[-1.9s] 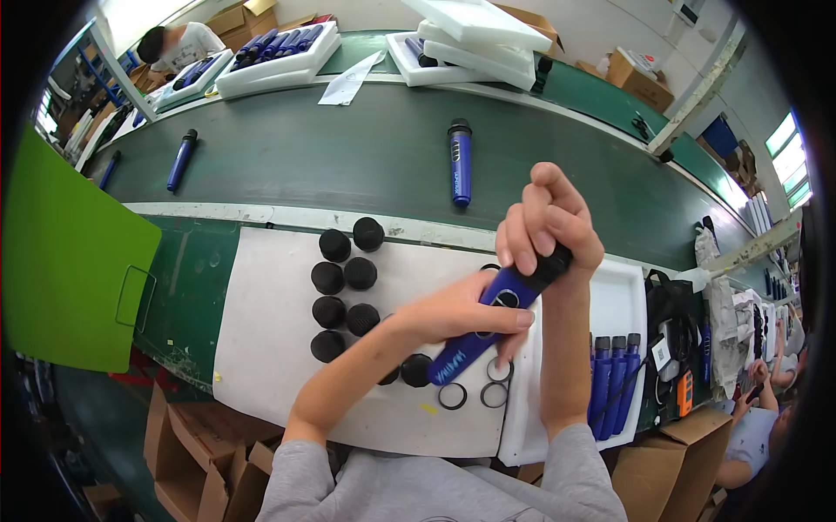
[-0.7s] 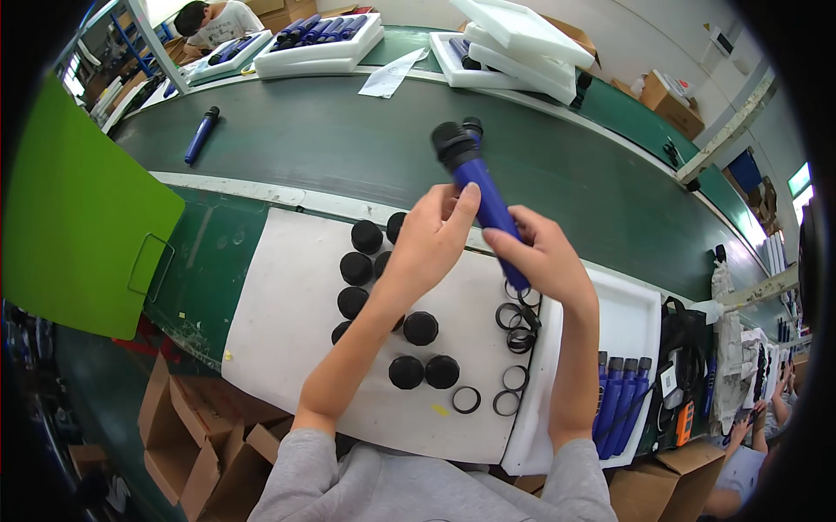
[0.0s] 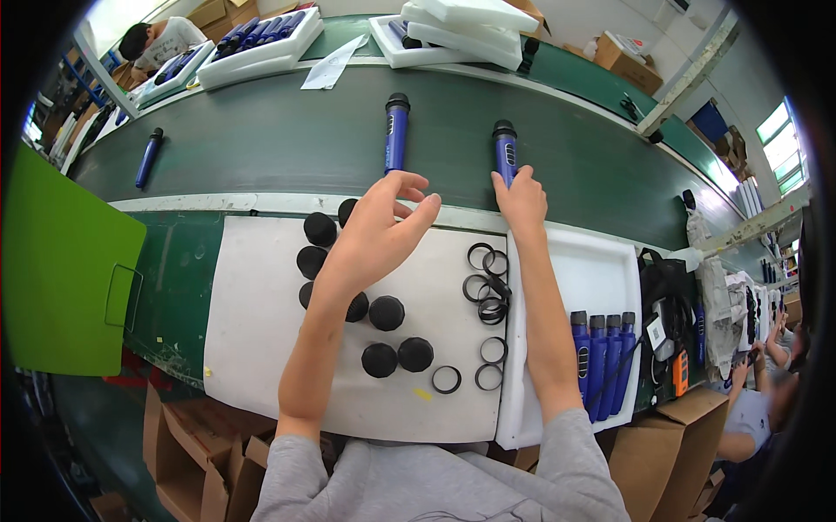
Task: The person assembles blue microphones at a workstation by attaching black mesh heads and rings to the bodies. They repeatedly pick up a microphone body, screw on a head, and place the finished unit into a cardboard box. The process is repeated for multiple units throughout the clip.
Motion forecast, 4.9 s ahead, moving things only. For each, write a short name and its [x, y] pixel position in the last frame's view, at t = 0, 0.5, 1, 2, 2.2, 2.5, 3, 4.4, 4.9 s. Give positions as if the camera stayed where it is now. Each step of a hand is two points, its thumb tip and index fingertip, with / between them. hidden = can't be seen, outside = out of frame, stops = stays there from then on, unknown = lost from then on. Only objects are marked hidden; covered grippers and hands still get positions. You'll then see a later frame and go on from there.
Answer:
blue microphone with black mesh head: [506, 157] [497, 156] [484, 154] [461, 163] stops
blue microphone body: [580, 356] [580, 356] [580, 356] [580, 356] [580, 356] [576, 374] [401, 299] [382, 233] [376, 217]
black plastic ring: [479, 256] [479, 256] [479, 256] [479, 256] [479, 256] [479, 256] hidden hidden [464, 198]
left hand: [435, 198]/[420, 186] [435, 205]/[420, 194] [437, 210]/[420, 198] [423, 217]/[410, 203] [434, 233]/[420, 214] [451, 248]/[439, 222] [498, 286]/[487, 220] [465, 233]/[441, 206] [446, 228]/[415, 206]
right hand: [497, 178]/[520, 180] [485, 179]/[510, 181] [481, 180]/[502, 177] [513, 153]/[525, 139] [579, 239]/[593, 222] [567, 342]/[594, 327] [505, 230]/[511, 156] [445, 266]/[449, 229] [455, 206]/[464, 190]

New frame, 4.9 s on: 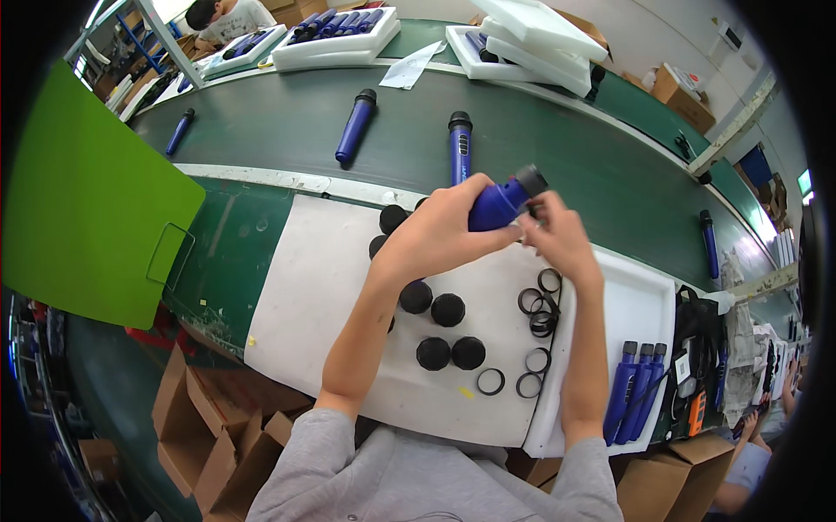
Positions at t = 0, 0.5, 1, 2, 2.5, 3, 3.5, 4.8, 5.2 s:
blue microphone body: [481, 215] [479, 234] [440, 186] [514, 239] [516, 243] [513, 244] [503, 239] stops
black mesh microphone head: [447, 309] [447, 309] [447, 309] [560, 220] [567, 222] [566, 224] [560, 221] [559, 220] [553, 221]
black plastic ring: [533, 213] [519, 223] [460, 166] [535, 230] [542, 233] [539, 235] [537, 231] stops
left hand: [523, 237]/[494, 213] [523, 257]/[492, 215] [479, 188]/[451, 168] [533, 264]/[516, 217] [541, 269]/[530, 222] [545, 269]/[522, 229] [543, 259]/[520, 223] [542, 254]/[524, 216] [536, 253]/[520, 215]
right hand: [523, 219]/[531, 205] [521, 220]/[519, 214] [463, 274]/[459, 257] [574, 229]/[562, 193] [585, 227]/[569, 193] [581, 231]/[571, 195] [576, 222]/[566, 195] [573, 205]/[566, 212] [565, 196]/[567, 224]

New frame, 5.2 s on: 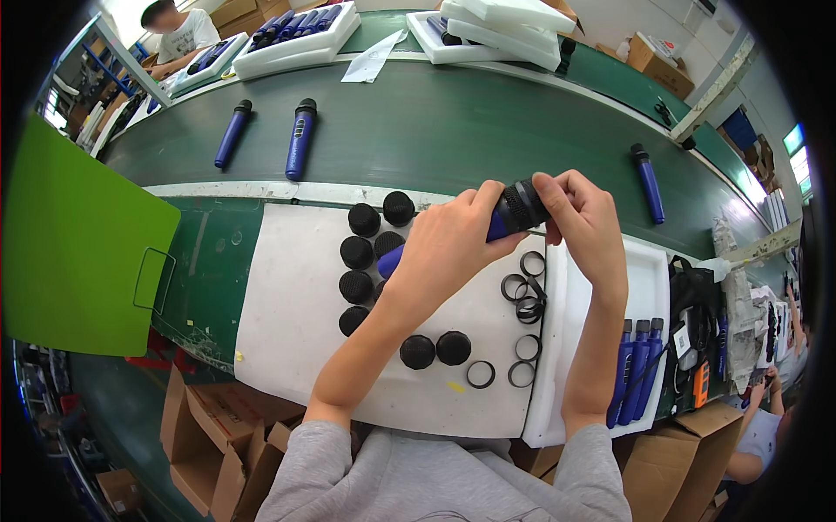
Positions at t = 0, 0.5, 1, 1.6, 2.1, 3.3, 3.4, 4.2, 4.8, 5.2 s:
blue microphone body: [460, 232] [459, 232] [460, 235] [465, 234] [481, 259] [500, 292] [500, 290] [500, 258] [512, 261] [525, 280]
black mesh microphone head: [528, 204] [530, 200] [533, 206] [536, 203] [557, 208] [561, 226] [560, 224] [553, 213] [575, 195] [580, 206]
black plastic ring: [507, 214] [505, 211] [511, 217] [509, 215] [525, 226] [537, 252] [536, 250] hidden hidden hidden
left hand: [514, 239]/[492, 200] [519, 239]/[496, 198] [519, 242]/[499, 204] [517, 241]/[496, 201] [537, 258]/[523, 253] [540, 292]/[533, 287] [539, 293]/[535, 287] [538, 268]/[538, 250] [561, 257]/[551, 243] [575, 263]/[574, 271]
right hand: [538, 176]/[544, 204] [545, 169]/[542, 195] [543, 171]/[546, 201] [532, 202]/[539, 205] [597, 214]/[532, 138] [562, 211]/[513, 160] [560, 209]/[513, 160] [557, 181]/[534, 155] [572, 159]/[549, 136] [602, 168]/[564, 149]

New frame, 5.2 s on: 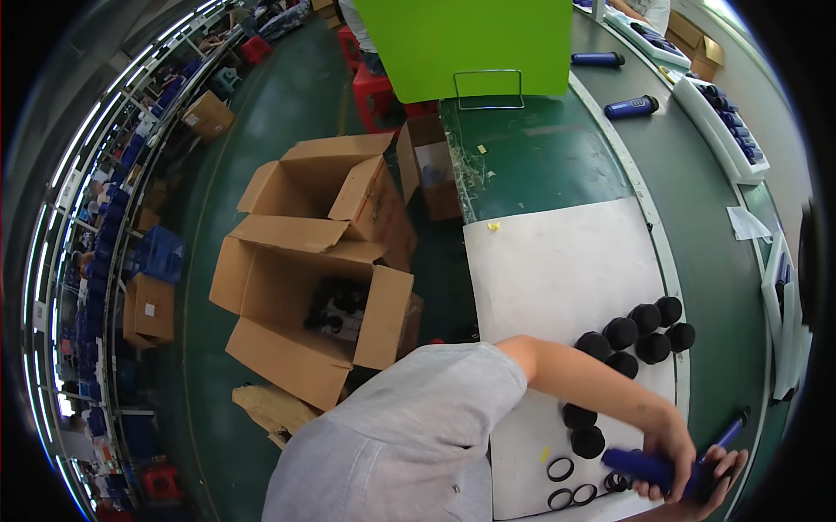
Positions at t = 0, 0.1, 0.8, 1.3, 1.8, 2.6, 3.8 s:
blue microphone body: [649, 470] [651, 473] [658, 454] [664, 446] [644, 445] hidden [684, 406]
black mesh microphone head: [703, 483] [702, 488] [712, 483] [710, 472] [705, 489] [688, 498] [742, 356]
left hand: [670, 501]/[660, 502] [671, 497]/[664, 494] [664, 486]/[672, 473] [664, 478]/[694, 452] [642, 486]/[666, 474] [622, 466]/[661, 465] [738, 384]/[729, 390]
right hand: [729, 486]/[739, 452] [727, 471]/[738, 444] [726, 468]/[743, 436] [719, 456]/[736, 434] [708, 467]/[732, 448] [685, 475]/[740, 449] [660, 447]/[658, 442]

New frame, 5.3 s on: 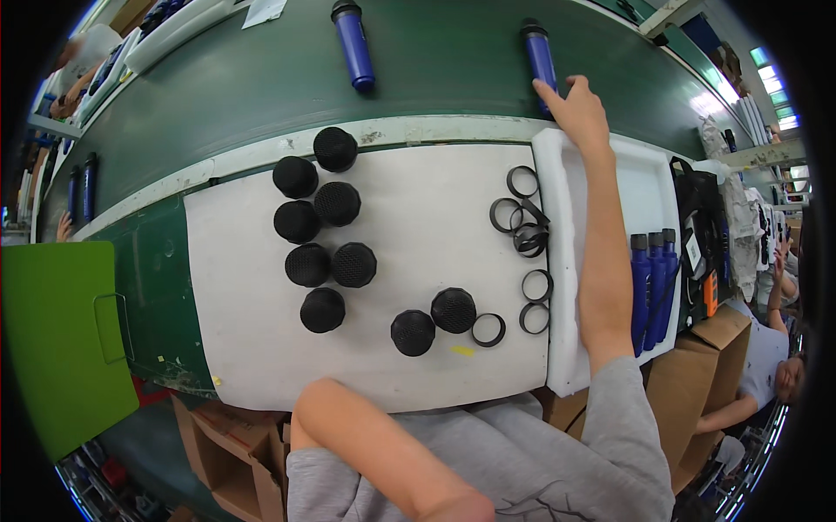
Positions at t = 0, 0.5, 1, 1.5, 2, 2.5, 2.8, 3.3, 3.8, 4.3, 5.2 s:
blue microphone body: [541, 68] [438, 63] stops
blue microphone body: [640, 292] [640, 292] [644, 291] [447, 414] [444, 418] [475, 405] [458, 407] [466, 417] [627, 334] [566, 163] [487, 155]
black mesh microphone head: [532, 27] hidden hidden hidden hidden hidden hidden hidden [312, 5] stops
black mesh microphone head: [453, 309] [453, 309] [453, 309] [453, 309] [453, 309] [453, 309] [453, 309] [453, 309] [541, 234] [676, 89] [626, 61]
black plastic ring: [534, 317] [534, 317] [534, 317] [534, 317] [537, 362] [519, 403] [482, 407] [478, 415] [676, 304] [593, 145] hidden
right hand: [543, 83]/[576, 84] [646, 211]/[665, 201] [636, 304]/[652, 284] [517, 371]/[530, 355] [541, 378]/[545, 365] [521, 419]/[543, 401] [494, 429]/[517, 379] [484, 341]/[471, 297] [584, 135]/[555, 77] [752, 140]/[653, 19] [685, 54]/[625, 13]

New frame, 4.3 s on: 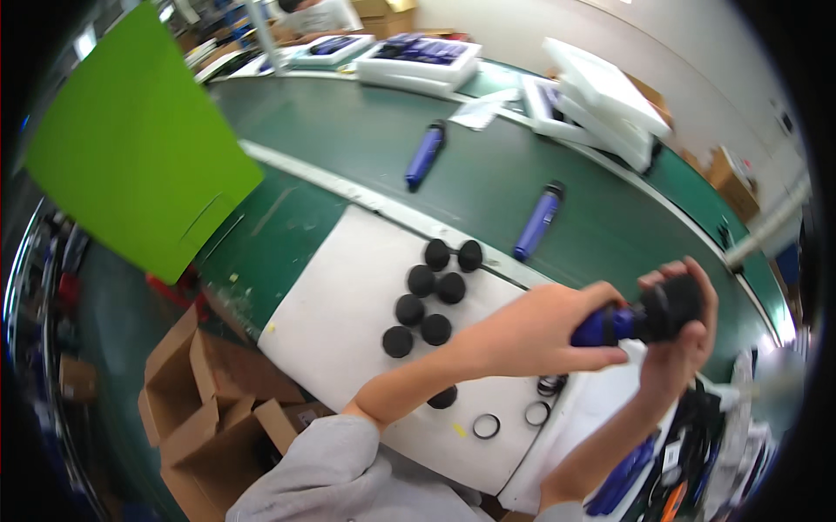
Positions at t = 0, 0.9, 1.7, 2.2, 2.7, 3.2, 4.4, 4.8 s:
blue microphone body: [594, 329] [555, 310] [554, 297] [559, 310] [574, 321] [572, 319] [562, 310] [562, 318]
black mesh microphone head: [671, 305] [665, 286] [628, 273] [633, 294] [642, 304] [639, 298] [624, 293] [630, 305]
black plastic ring: [613, 325] hidden [596, 286] [603, 303] [607, 315] [605, 310] [597, 303] [602, 313]
left hand: [619, 366]/[611, 309] [611, 334]/[597, 287] [603, 312]/[590, 265] [602, 326]/[597, 282] [607, 342]/[606, 288] [616, 336]/[605, 288] [605, 328]/[596, 289] [606, 340]/[595, 298]
right hand: [701, 336]/[688, 261] [699, 287]/[683, 253] [632, 275]/[641, 245] [631, 285]/[642, 271] [648, 321]/[659, 276] [646, 310]/[653, 276] [647, 304]/[646, 273] [629, 320]/[644, 286]

